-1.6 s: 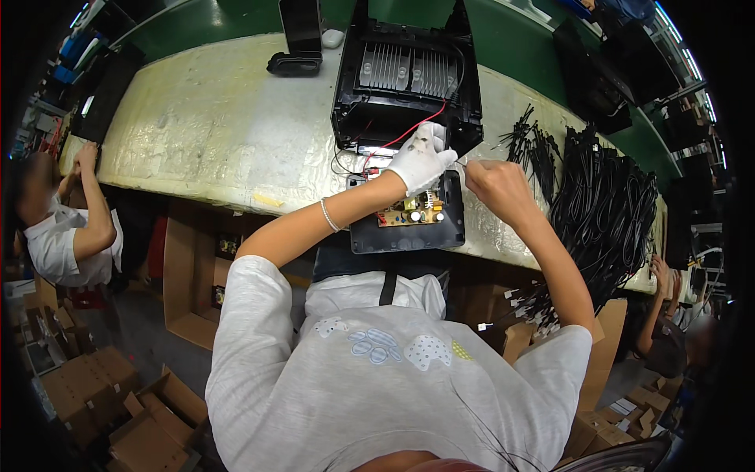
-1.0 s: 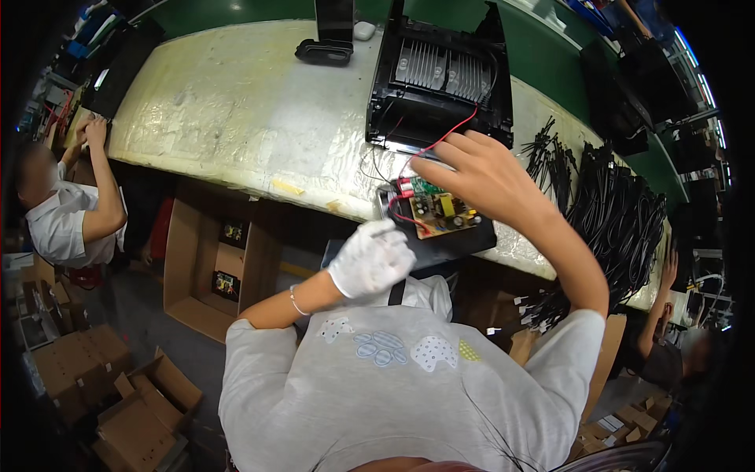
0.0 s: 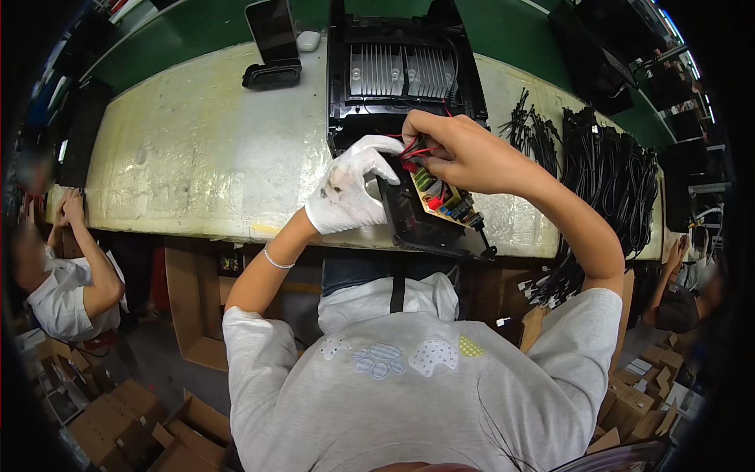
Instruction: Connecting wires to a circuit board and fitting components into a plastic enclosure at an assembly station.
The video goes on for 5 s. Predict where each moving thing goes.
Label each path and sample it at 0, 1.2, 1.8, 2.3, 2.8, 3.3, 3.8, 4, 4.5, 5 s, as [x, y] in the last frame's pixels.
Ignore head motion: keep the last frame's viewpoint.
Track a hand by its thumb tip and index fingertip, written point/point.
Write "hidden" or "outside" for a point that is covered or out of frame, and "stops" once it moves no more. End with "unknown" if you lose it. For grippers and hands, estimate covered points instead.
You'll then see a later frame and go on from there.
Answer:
black plastic enclosure with heat sink: [403, 80] [403, 80] [403, 80] [403, 80] [403, 80] [403, 80] [404, 74] [399, 68] [447, 30] [456, 9]
black ribbed cover with circuit board: [436, 206] [452, 211] [458, 208] [460, 204] [461, 208] [456, 208] [416, 74] [416, 86] [463, 8] outside
left hand: [399, 206]/[391, 178] [413, 187]/[406, 163] [410, 184]/[410, 165] [415, 181]/[414, 162] [412, 180]/[412, 158] [403, 201]/[413, 192] [402, 128]/[356, 39] [408, 145]/[370, 56] [458, 35]/outside outside
right hand: [427, 161]/[416, 144] [432, 168]/[426, 161] [441, 170]/[427, 160] [448, 151]/[440, 141] [452, 171]/[447, 166] [479, 257]/[500, 232] [424, 14]/[435, 14] [511, 46]/[505, 27] [496, 63]/[502, 47] [484, 58]/[500, 44]

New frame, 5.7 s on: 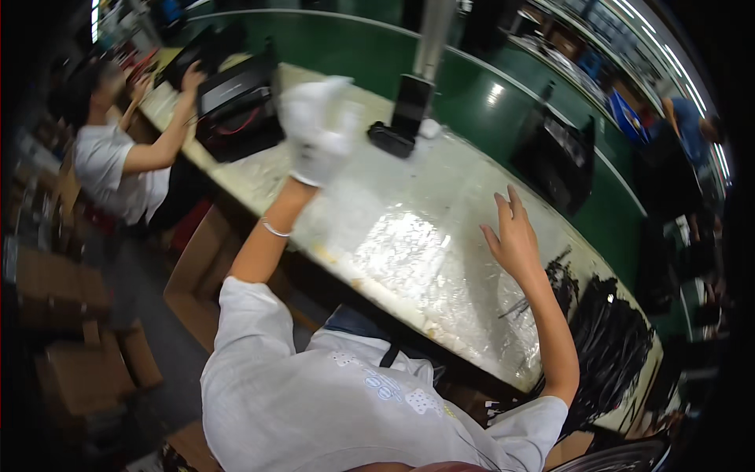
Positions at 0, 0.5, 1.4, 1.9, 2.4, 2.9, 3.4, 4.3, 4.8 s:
black ribbed cover with circuit board: [543, 183] [543, 183] [543, 183] [543, 183] [566, 223] [608, 183] [608, 185] [622, 192] [622, 204]
black plastic enclosure with heat sink: [242, 112] [249, 115] [363, 285] [463, 223] [455, 210] [444, 208] [411, 212] [442, 210] [462, 207]
black ribbed cover with circuit board: [236, 85] [242, 83] [356, 367] [455, 246] [442, 238] [421, 245] [371, 255] [399, 258] [435, 242]
left hand: [358, 108]/[344, 85] [219, 147]/[220, 152] [291, 389]/[275, 365] [367, 267]/[378, 253] [386, 275]/[377, 250] [372, 272]/[369, 264] [353, 271]/[347, 263] [375, 261]/[364, 264] [389, 267]/[383, 274]
right hand: [487, 228]/[500, 196] [425, 237]/[434, 209] [413, 387]/[422, 347] [472, 326]/[484, 302] [561, 237]/[565, 231] [625, 173]/[629, 175] [631, 158]/[628, 173] [616, 201]/[629, 192] [618, 234]/[635, 208]

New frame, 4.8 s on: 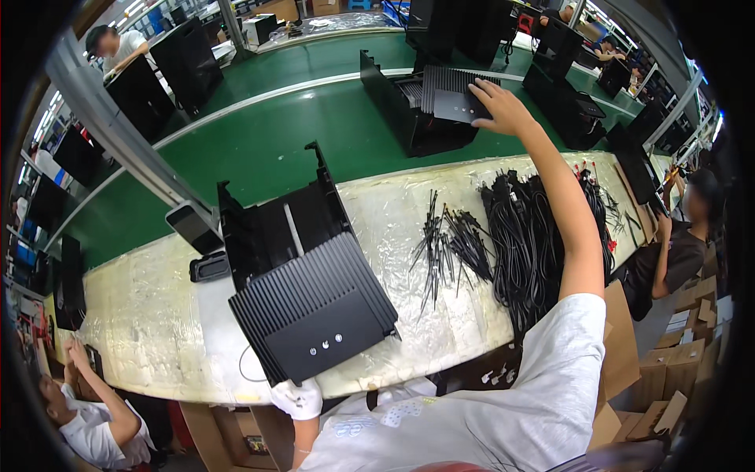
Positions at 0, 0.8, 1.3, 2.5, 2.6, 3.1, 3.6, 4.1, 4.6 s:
black ribbed cover with circuit board: [457, 97] [462, 85] [475, 93] [516, 238] stops
black plastic enclosure with heat sink: [301, 271] [297, 269] [306, 259] [327, 225] stops
black ribbed cover with circuit board: [314, 310] [309, 313] [317, 291] [371, 376] [360, 371] [350, 335] [353, 370] stops
bundled black power cord: hidden hidden hidden hidden hidden hidden [495, 313] [263, 252] [330, 258]
left hand: [298, 365]/[301, 371] [294, 370]/[284, 363] [295, 363]/[287, 356] [325, 407]/[329, 408] [332, 405]/[328, 398] [341, 380]/[327, 357] [404, 382]/[415, 334] [225, 281]/[273, 249] [157, 174]/[195, 182]
right hand: [477, 124]/[474, 85] [482, 108]/[490, 82] [498, 132]/[495, 99] [448, 373]/[439, 364] [467, 357]/[462, 341] [543, 249]/[551, 251] [513, 381]/[513, 350] [428, 362]/[401, 358] [400, 320]/[399, 316]

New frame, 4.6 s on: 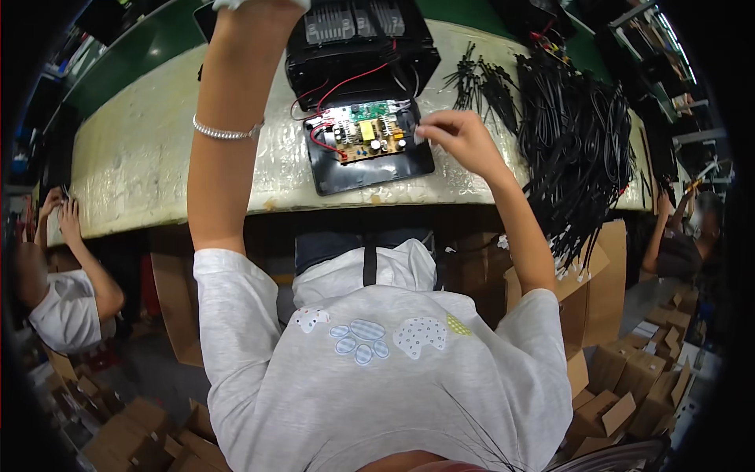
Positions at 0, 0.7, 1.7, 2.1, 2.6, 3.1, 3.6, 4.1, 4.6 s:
bundled black power cord: [375, 18] [373, 23] outside [371, 6] [368, 10] [373, 4] stops
black cable tie: hidden hidden hidden [445, 74] [395, 98] [383, 86] [413, 97] stops
right hand: [420, 133]/[418, 132] [399, 112]/[397, 108] [468, 76]/[461, 68] [464, 82]/[461, 77] [400, 106]/[400, 110] [398, 107]/[395, 99] [412, 104]/[415, 96] [421, 104]/[423, 98] [417, 100]/[420, 94]

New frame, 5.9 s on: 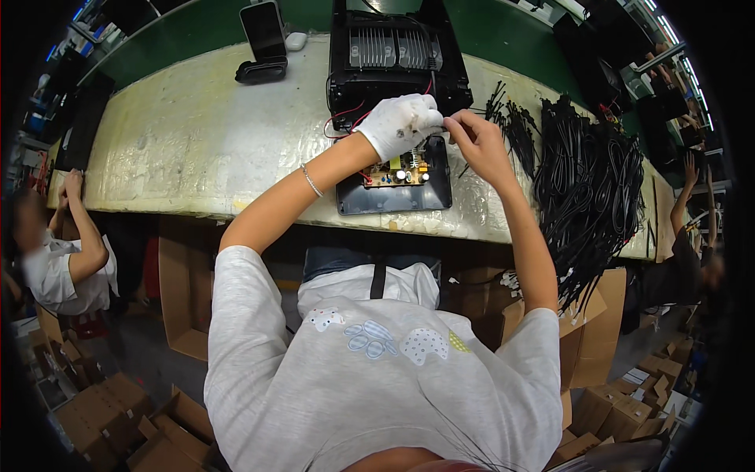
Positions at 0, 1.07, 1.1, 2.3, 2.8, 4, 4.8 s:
black ribbed cover with circuit board: [394, 177] [394, 177] [394, 177] [411, 176] [427, 165] [435, 170] [445, 174]
bundled black power cord: [415, 26] [420, 28] [418, 27] [390, 27] stops
left hand: [437, 129]/[436, 124] [444, 125]/[426, 103] [443, 125]/[425, 104] [381, 199]/[371, 164] [396, 161]/[384, 137] [399, 157]/[394, 134] [399, 171]/[404, 153]
right hand: [448, 122]/[450, 126] [463, 136]/[469, 139] [462, 137]/[468, 139] [387, 135]/[396, 119] [412, 122]/[396, 98] [434, 142]/[424, 133] [430, 141]/[412, 132]

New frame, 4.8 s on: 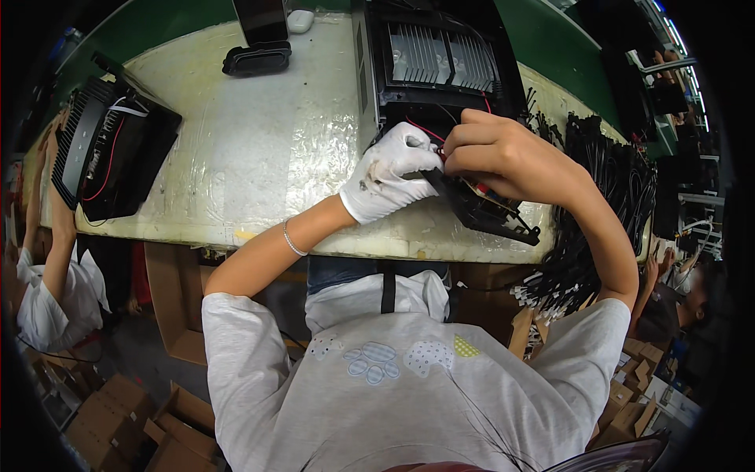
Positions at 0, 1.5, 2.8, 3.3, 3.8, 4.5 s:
black plastic enclosure with heat sink: [439, 68] [433, 70] [491, 4] stops
black ribbed cover with circuit board: [481, 206] [433, 43] outside stops
black plastic enclosure with heat sink: [127, 147] [127, 147] [122, 140] [191, 238] [420, 161] [433, 94]
black ribbed cover with circuit board: [80, 142] [80, 142] [79, 139] [149, 259] [464, 215] [579, 327]
left hand: [427, 191]/[434, 173] [422, 91]/[394, 21] [156, 286]/[168, 279] [159, 295]/[135, 268] [357, 203]/[326, 147] [342, 159]/[345, 155]
right hand: [476, 176]/[460, 167] [513, 70]/[504, 60] [176, 112]/[157, 84] [294, 202]/[262, 171] [478, 237]/[478, 225] [512, 162]/[523, 134]

